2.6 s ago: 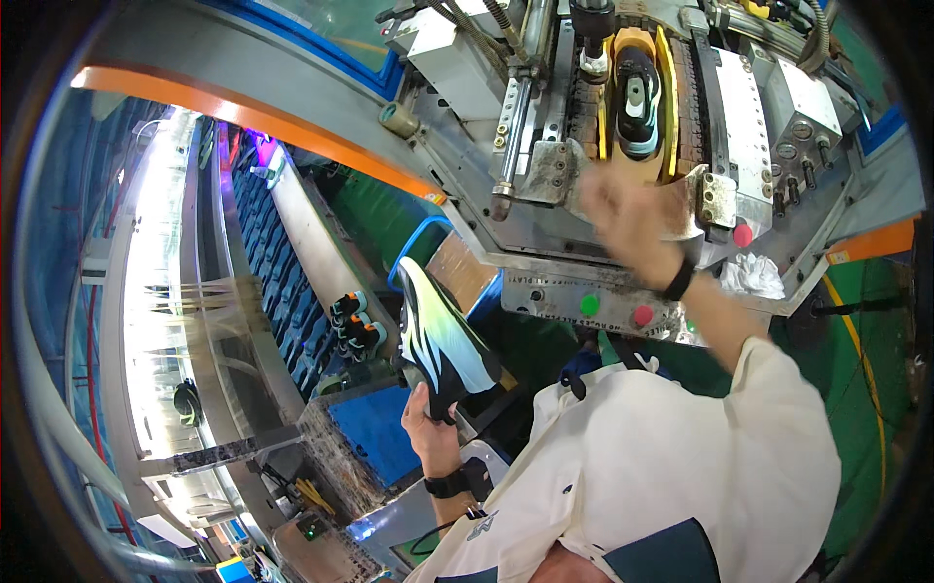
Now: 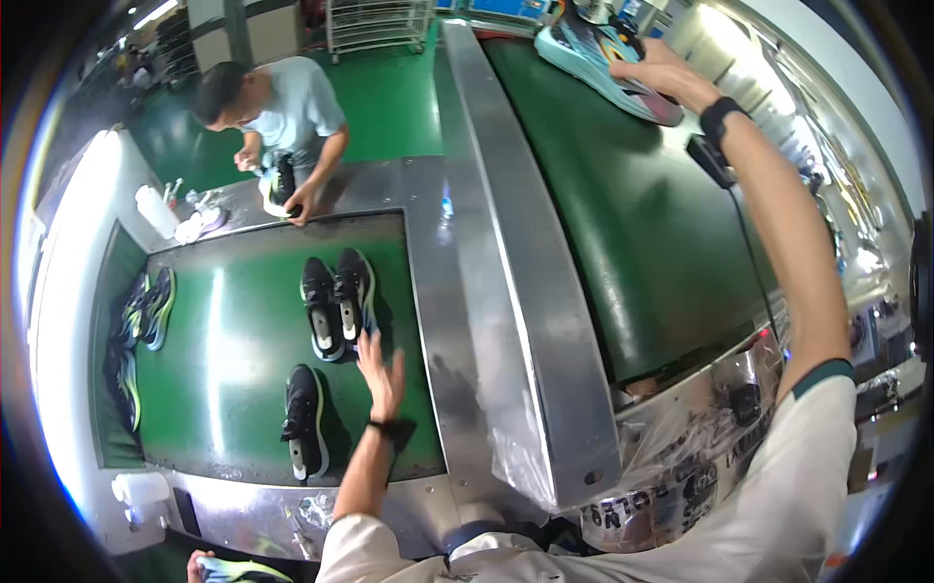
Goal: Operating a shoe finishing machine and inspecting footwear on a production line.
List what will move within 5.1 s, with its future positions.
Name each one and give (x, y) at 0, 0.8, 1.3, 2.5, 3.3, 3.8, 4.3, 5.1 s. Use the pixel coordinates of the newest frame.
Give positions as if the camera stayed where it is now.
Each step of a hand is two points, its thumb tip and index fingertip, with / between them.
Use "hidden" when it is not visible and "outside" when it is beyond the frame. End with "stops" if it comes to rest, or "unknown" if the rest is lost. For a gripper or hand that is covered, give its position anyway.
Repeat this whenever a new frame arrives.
black and mint sneaker with orange tab: (606, 66) outside outside (644, 501) (676, 497) (676, 497) (676, 497) (636, 504)
black and mint sneaker with orange tab: (709, 426) (709, 426) (709, 426) (709, 426) (709, 426) (711, 421) (713, 419) (730, 426)
left hand: (398, 353)/(378, 332) (668, 581)/(679, 562) outside (605, 559)/(587, 559) (634, 543)/(617, 543) (633, 538)/(615, 538) stops
right hand: (625, 61)/(642, 43) (721, 576)/(744, 564) outside/(691, 568) (643, 506)/(646, 499) (701, 404)/(703, 395) (701, 419)/(700, 403) (698, 409)/(698, 397) (637, 515)/(647, 497)

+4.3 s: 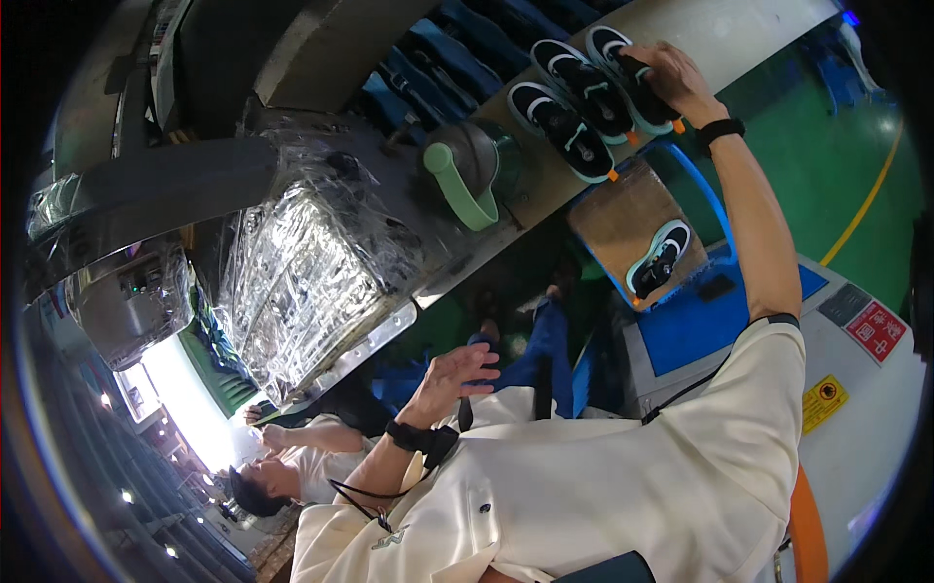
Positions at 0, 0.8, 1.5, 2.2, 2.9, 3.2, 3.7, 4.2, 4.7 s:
black sneaker with lime and blue sole: hidden hidden hidden (72, 170) (73, 159) hidden outside (627, 578) outside
black and mint sneaker with orange tab: (658, 259) (660, 260) (739, 148) (728, 78) stops
black and mint sneaker with orange tab: (635, 80) (671, 96) (705, 114) stops
left hand: (478, 354)/(488, 347) (479, 352)/(490, 345) (474, 354)/(482, 346) (379, 363)/(397, 349) (244, 372)/(250, 330) (218, 369)/(232, 323) (319, 553)/(429, 575) outside (706, 528)/(720, 518)
right hand: (653, 73)/(629, 50) (658, 281)/(676, 248) (755, 179)/(750, 131) unknown

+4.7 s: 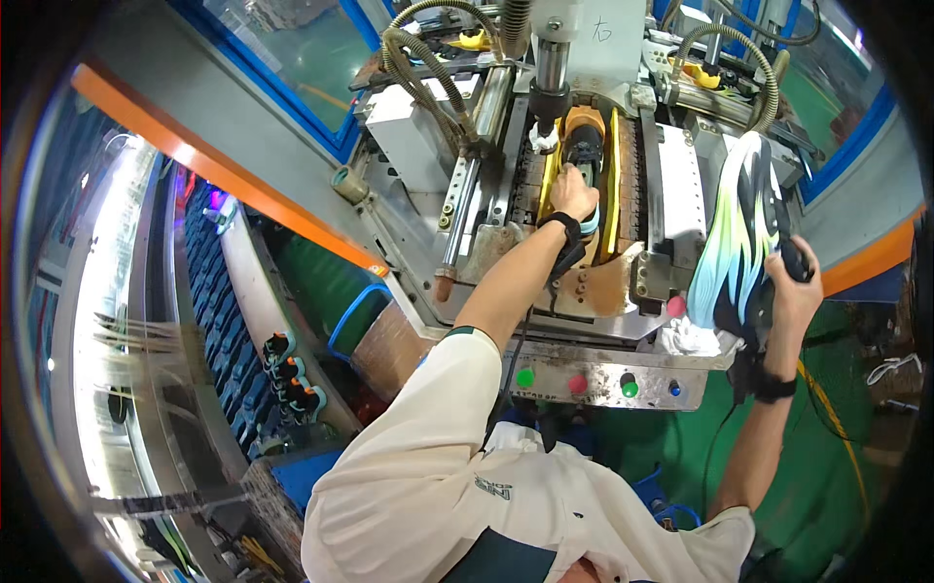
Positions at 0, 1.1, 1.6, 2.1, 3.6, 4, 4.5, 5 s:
black sneaker with lime and blue sole: (582, 160) (373, 375) (398, 391) (406, 433) outside outside hidden hidden
black sneaker with lime and blue sole: (741, 240) (579, 168) (587, 177) stops
black sneaker with lime and blue sole: hidden hidden hidden hidden outside outside (172, 555) (624, 308)
left hand: (591, 187)/(575, 179) (353, 432)/(345, 421) (369, 449)/(362, 439) (385, 487)/(387, 478) outside outside outside/(207, 554) (605, 359)/(590, 307)
right hand: (775, 253)/(792, 237) (567, 201)/(578, 173) (512, 359)/(512, 347) (490, 365)/(488, 358) outside (178, 573)/(170, 581) (207, 569)/(173, 541) (653, 355)/(670, 309)

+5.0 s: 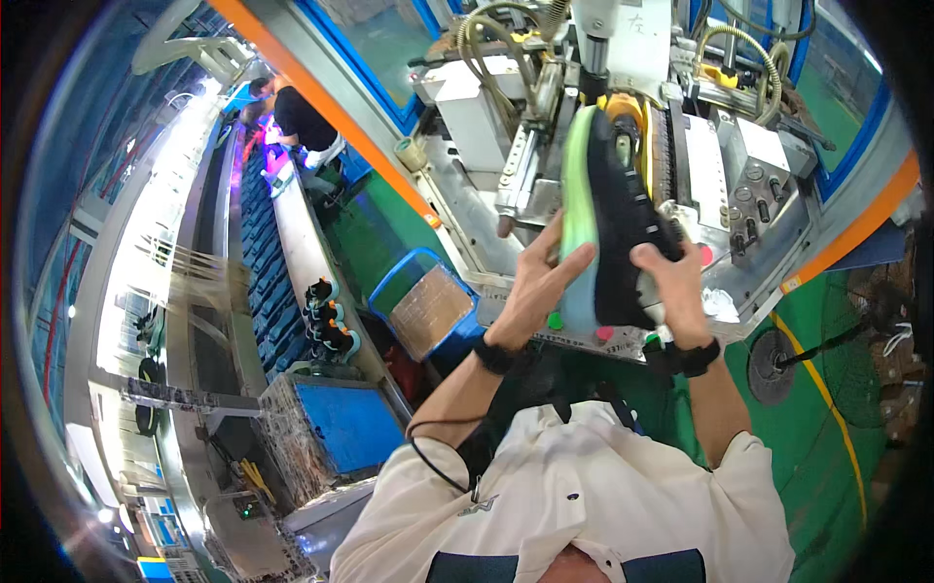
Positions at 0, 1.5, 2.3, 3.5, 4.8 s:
black sneaker with lime and blue sole: (626, 141) (395, 248) (423, 298) (433, 370) outside
black sneaker with lime and blue sole: (610, 222) (608, 161) (617, 155) stops
left hand: (588, 246)/(575, 212) (367, 309)/(373, 300) (384, 349)/(390, 350) (435, 438)/(422, 417) (396, 559)/(396, 562)
right hand: (635, 250)/(650, 218) (605, 134)/(626, 117) (592, 143)/(591, 139) (549, 319)/(544, 308) (185, 528)/(170, 526)

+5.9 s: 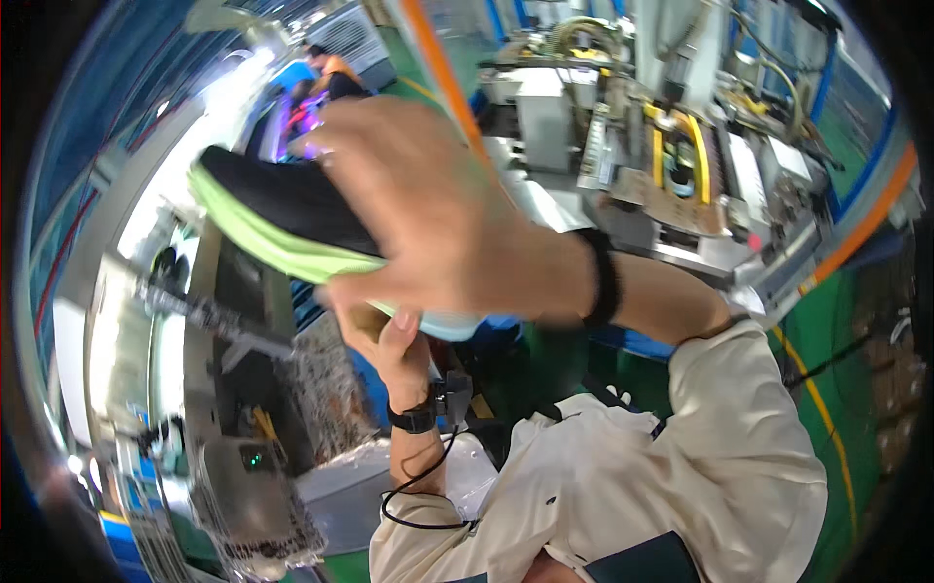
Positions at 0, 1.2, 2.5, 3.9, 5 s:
black sneaker with lime and blue sole: (680, 163) (660, 144) (480, 432) (440, 558) (314, 538)
black sneaker with lime and blue sole: (314, 226) (725, 136) (656, 155) hidden hidden
black and mint sneaker with orange tab: hidden hidden hidden (206, 488) (287, 392)
left hand: (392, 312)/(366, 263) (641, 167)/(641, 162) (503, 482)/(473, 465) (448, 560)/(455, 564) (292, 456)/(326, 399)
right hand: (342, 276)/(315, 146) (727, 117)/(744, 119) (604, 258)/(607, 249) (297, 209)/(287, 206) (275, 370)/(246, 372)

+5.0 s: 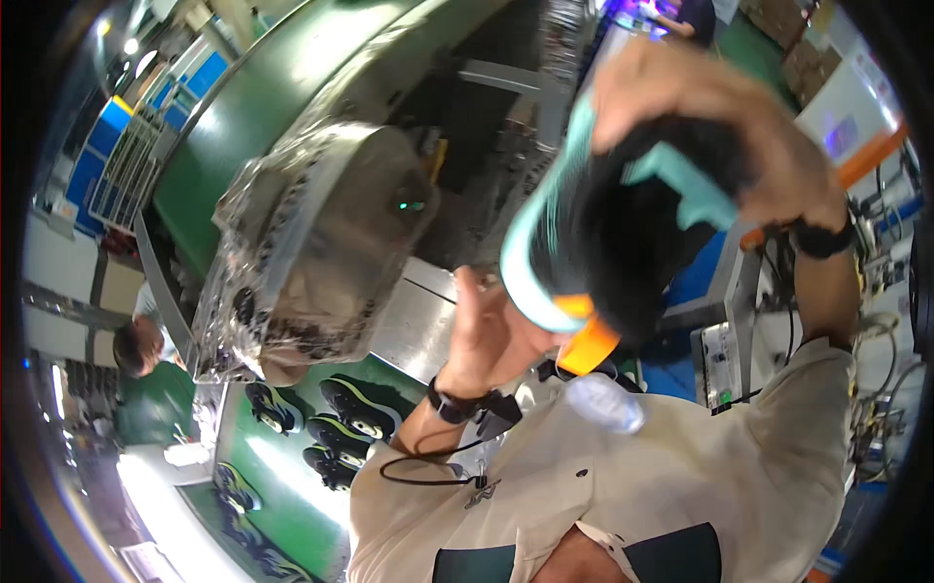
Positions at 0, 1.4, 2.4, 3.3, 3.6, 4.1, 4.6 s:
black and mint sneaker with orange tab: (606, 145) (606, 145) (594, 150) (650, 173) (683, 257) stops
black and mint sneaker with orange tab: (620, 219) (665, 216) (647, 213) (636, 234) (659, 239) (670, 232) (669, 251)
left hand: (470, 273)/(581, 248) (654, 218)/(662, 231) (636, 236)/(646, 239) (622, 259)/(629, 262) (649, 257)/(650, 259) (659, 255)/(662, 256) (636, 314)/(627, 305)
right hand: (686, 202)/(654, 138) (667, 197)/(655, 200) (600, 137)/(587, 137) (669, 161)/(657, 151) (691, 251)/(685, 242) (679, 211)/(674, 203) (581, 23)/(564, 10)

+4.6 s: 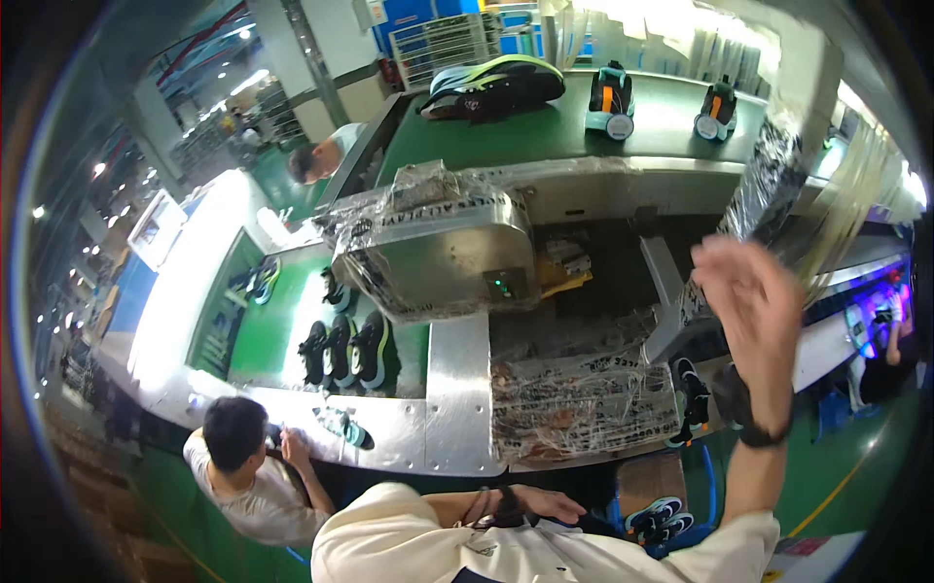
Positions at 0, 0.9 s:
black and mint sneaker with orange tab: (610, 102) (576, 341)
left hand: (574, 521)/(584, 511) (496, 379)/(523, 320)
right hand: (708, 272)/(709, 250) (574, 411)/(580, 380)

